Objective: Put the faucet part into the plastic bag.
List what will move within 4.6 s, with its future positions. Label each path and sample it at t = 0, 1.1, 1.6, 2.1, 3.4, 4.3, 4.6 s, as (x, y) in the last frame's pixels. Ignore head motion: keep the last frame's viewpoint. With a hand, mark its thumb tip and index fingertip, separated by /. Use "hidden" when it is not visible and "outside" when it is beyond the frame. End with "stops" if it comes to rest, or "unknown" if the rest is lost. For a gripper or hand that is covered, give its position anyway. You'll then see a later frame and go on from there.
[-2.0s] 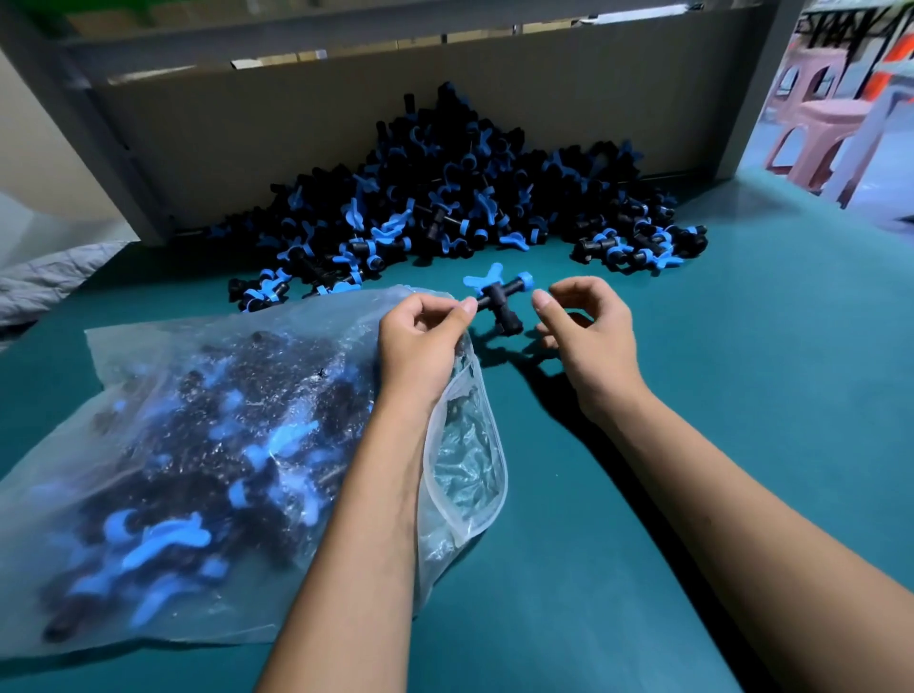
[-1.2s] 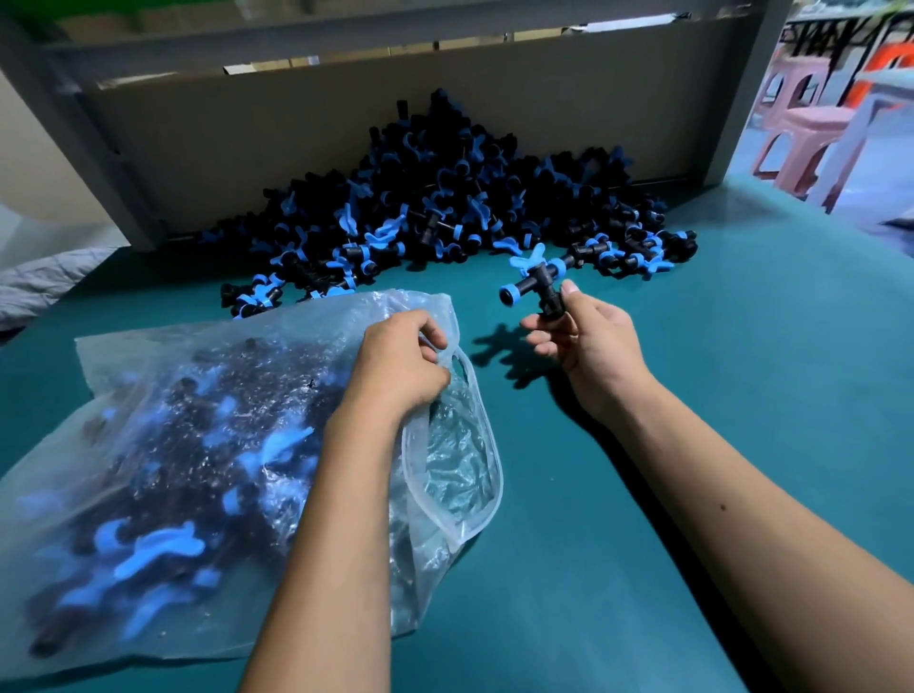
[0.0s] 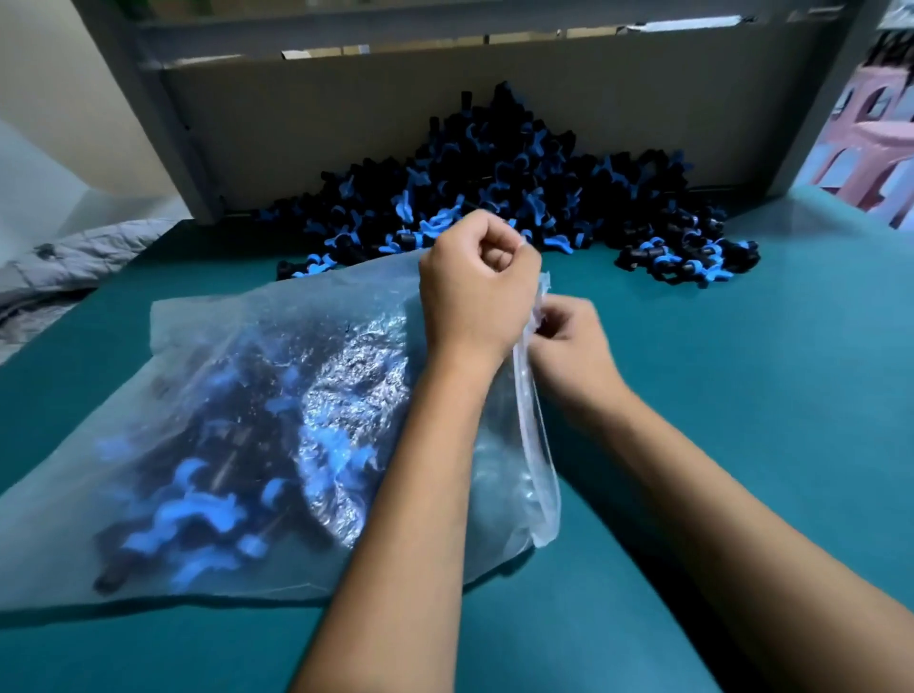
translucent plastic zip bag: (293, 436) (309, 436) stops
black and blue faucet part: hidden (588, 308) (587, 314) (552, 299) (559, 323) (584, 282) (585, 292)
black and blue faucet part: hidden (543, 321) (548, 287) stops
left hand: (515, 256)/(516, 263) (523, 319)/(526, 338) (537, 297)/(550, 294) (529, 308)/(528, 320) (555, 338)/(544, 326) (508, 286)/(505, 310) (544, 391)/(498, 367)
right hand: (500, 341)/(503, 351) (591, 326)/(580, 294) (611, 295)/(586, 313) (578, 310)/(583, 312) (577, 322)/(589, 302) (602, 291)/(592, 307) (616, 277)/(587, 309)

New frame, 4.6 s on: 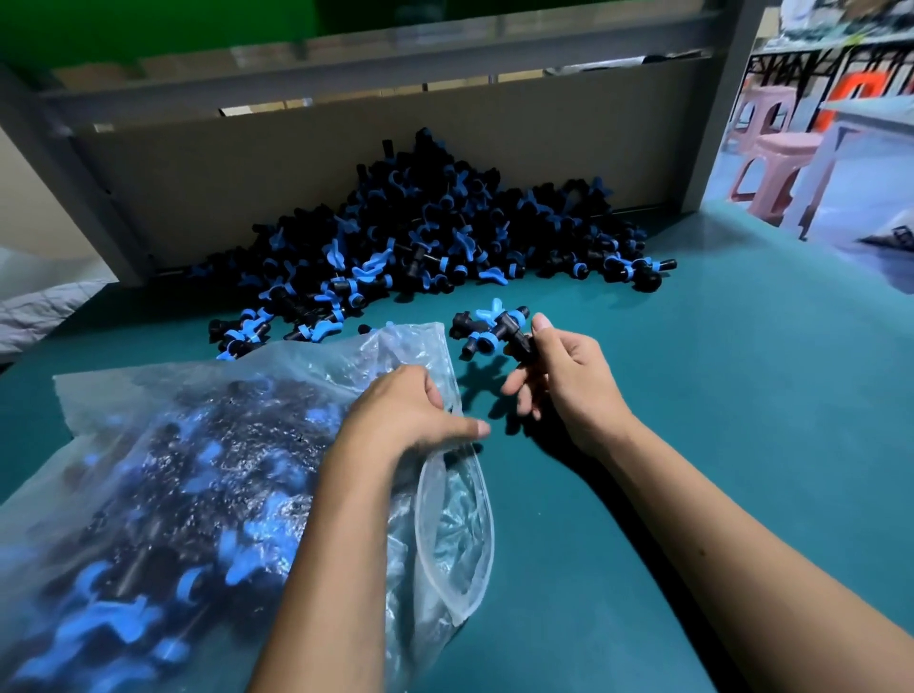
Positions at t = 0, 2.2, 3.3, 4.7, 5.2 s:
translucent plastic zip bag: (240, 507) (219, 527) (222, 525) (222, 525) (232, 521)
black and blue faucet part: (473, 324) (464, 328) (480, 361) (477, 345) (513, 319)
left hand: (482, 430)/(435, 411) (472, 359)/(456, 391) (478, 372)/(463, 356) (459, 349)/(446, 364) (441, 414)/(437, 399)
right hand: (536, 312)/(510, 347) (463, 354)/(452, 336) (499, 362)/(500, 347) (480, 377)/(489, 352) (544, 318)/(527, 337)

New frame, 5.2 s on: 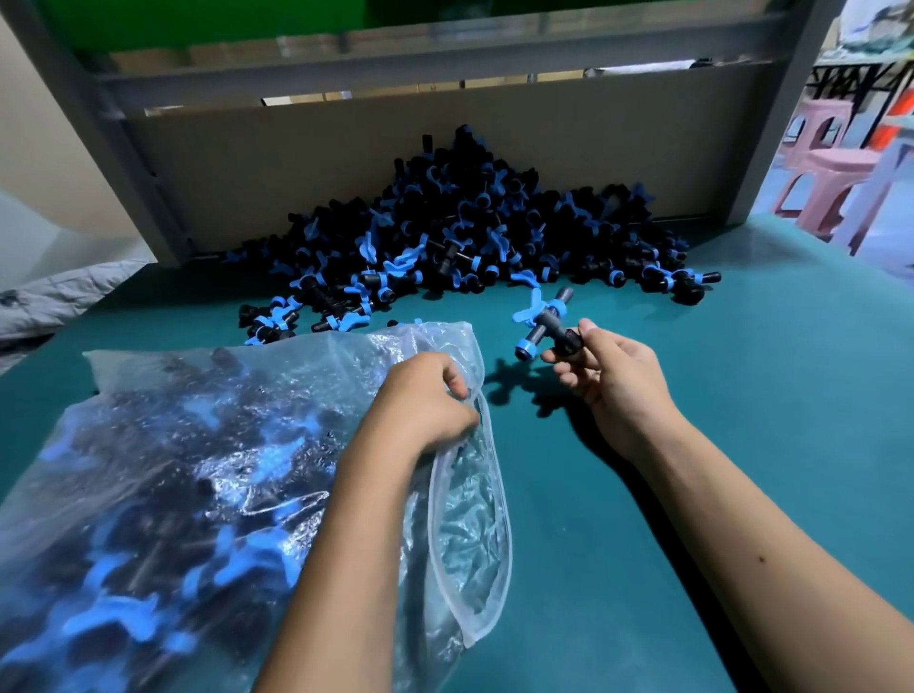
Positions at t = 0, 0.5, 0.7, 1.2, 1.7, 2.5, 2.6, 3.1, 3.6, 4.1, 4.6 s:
translucent plastic zip bag: (250, 507) (230, 494) (230, 497) (243, 505) (251, 506) stops
black and blue faucet part: (547, 323) (471, 385) hidden hidden hidden hidden hidden hidden hidden hidden hidden
black and blue faucet part: (688, 284) (688, 284) (688, 284) (688, 284) (688, 283) (536, 346) (538, 353) (529, 348) (528, 352) (518, 344) (547, 325)
left hand: (466, 416)/(462, 400) (450, 291)/(450, 297) (466, 287)/(468, 293) (466, 325)/(454, 322) (550, 379)/(542, 377) (512, 365)/(509, 360) (516, 370)/(503, 355) (487, 353)/(473, 344) (496, 356)/(489, 348) (490, 348)/(481, 357) (507, 367)/(480, 375)
right hand: (579, 325)/(560, 343) (434, 417)/(438, 413) (447, 390)/(407, 398) (482, 346)/(469, 355) (620, 317)/(651, 287) (543, 360)/(551, 326) (548, 345)/(545, 340) (564, 338)/(562, 335) (549, 348)/(548, 340) (512, 375)/(533, 355) (572, 332)/(555, 347)

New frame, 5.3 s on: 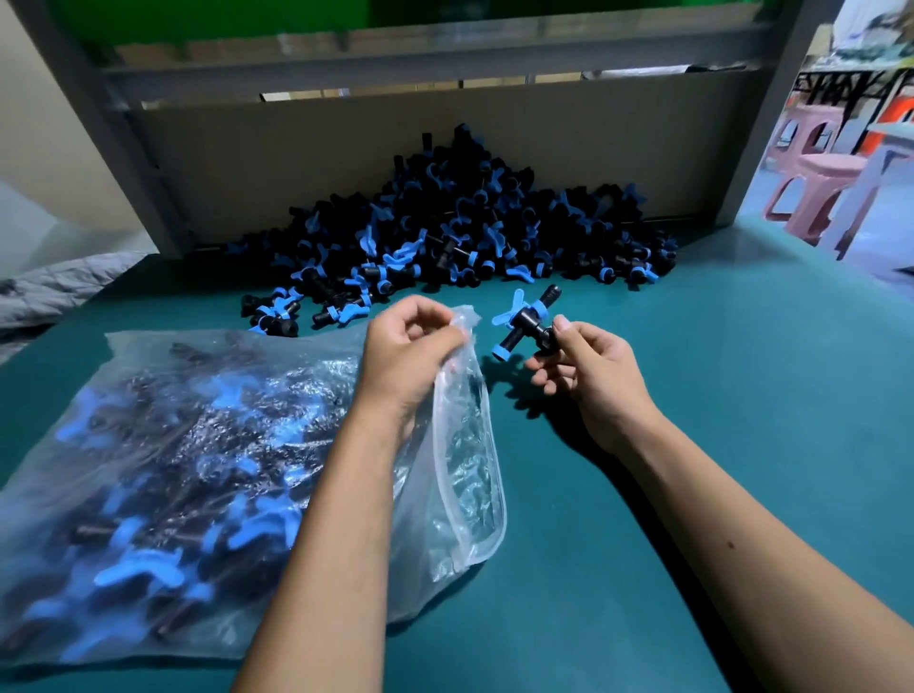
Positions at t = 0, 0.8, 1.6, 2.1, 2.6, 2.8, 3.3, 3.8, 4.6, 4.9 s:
translucent plastic zip bag: (257, 486) (243, 479) (229, 491) (239, 484) (251, 477) (265, 467) (259, 470) (258, 475) (266, 474) (266, 474)
black and blue faucet part: hidden hidden hidden hidden hidden (399, 336) (399, 336) (391, 355) (548, 349) (538, 361)
left hand: (462, 343)/(456, 329) (478, 272)/(469, 294) (390, 337)/(391, 353) unknown
right hand: (554, 319)/(543, 341) (426, 407)/(420, 401) (348, 312)/(295, 299) (294, 329)/(277, 317) (470, 306)/(442, 305) (497, 310)/(468, 307) (515, 335)/(489, 319) (401, 331)/(394, 327) (561, 314)/(544, 337) (563, 307)/(545, 343)

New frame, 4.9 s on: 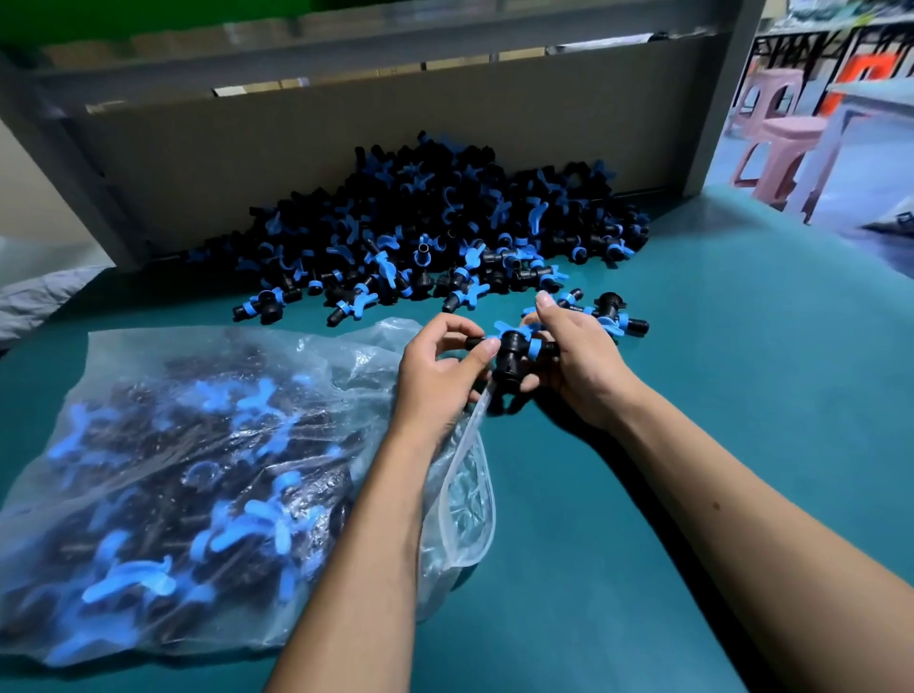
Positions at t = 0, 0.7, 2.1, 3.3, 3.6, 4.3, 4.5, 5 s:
black and blue faucet part: (513, 349) (492, 330) (487, 320) (445, 371) hidden hidden hidden hidden
black and blue faucet part: (567, 303) (567, 303) (567, 303) (567, 303) (567, 303) (549, 315) (528, 325) (488, 327)
left hand: (491, 342)/(479, 338) (473, 341)/(466, 332) (462, 322)/(462, 333) (395, 234)/(420, 259) (408, 230)/(427, 257) (474, 331)/(462, 368) (473, 331)/(469, 333) (471, 336)/(467, 334)
right hand: (535, 292)/(519, 330) (512, 332)/(514, 312) (509, 331)/(514, 320) (452, 366)/(464, 351) (411, 420)/(396, 429) (560, 343)/(546, 317) (554, 345)/(536, 339) (489, 357)/(505, 292)

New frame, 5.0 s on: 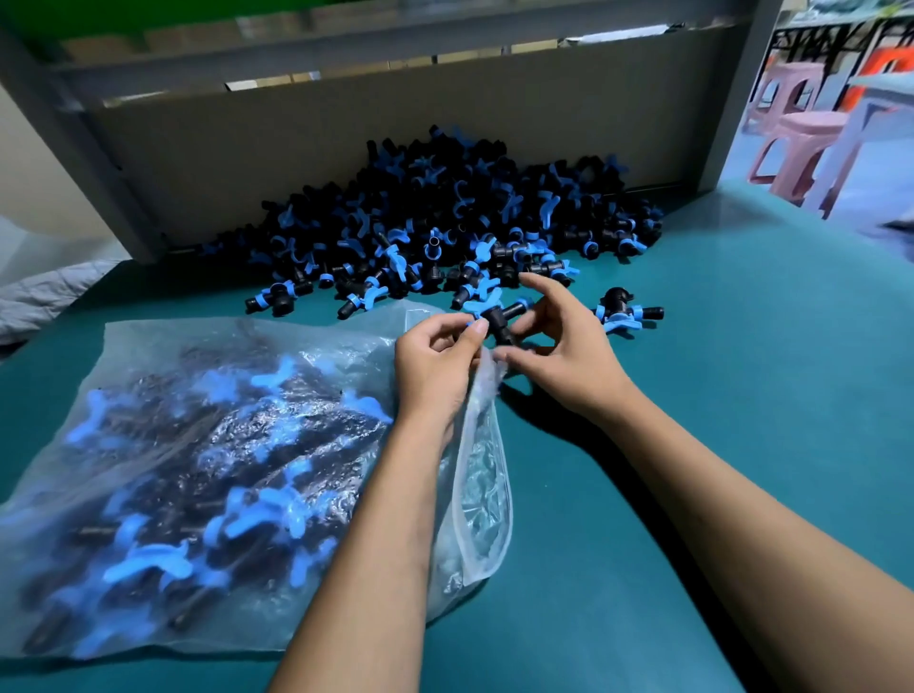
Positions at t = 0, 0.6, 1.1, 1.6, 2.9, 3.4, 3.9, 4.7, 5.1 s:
black and blue faucet part: (498, 319) (501, 331) (499, 333) (496, 311) (510, 302) hidden hidden hidden hidden
black and blue faucet part: (623, 312) (623, 312) (623, 312) (623, 312) (623, 312) (623, 312) (623, 312) (558, 322) (491, 344)
left hand: (481, 329)/(477, 327) (495, 344)/(480, 334) (493, 340)/(475, 328) (468, 323)/(463, 329) (433, 305)/(422, 277) (455, 264)/(448, 230) (468, 259)/(465, 228) (483, 363)/(485, 336) (481, 363)/(482, 318)
right hand: (499, 350)/(516, 284) (513, 331)/(513, 321) (513, 336)/(521, 314) (531, 302)/(541, 302) (541, 304)/(545, 306) (425, 395)/(418, 404) (419, 408)/(411, 367) (550, 327)/(547, 302) (494, 375)/(500, 335)

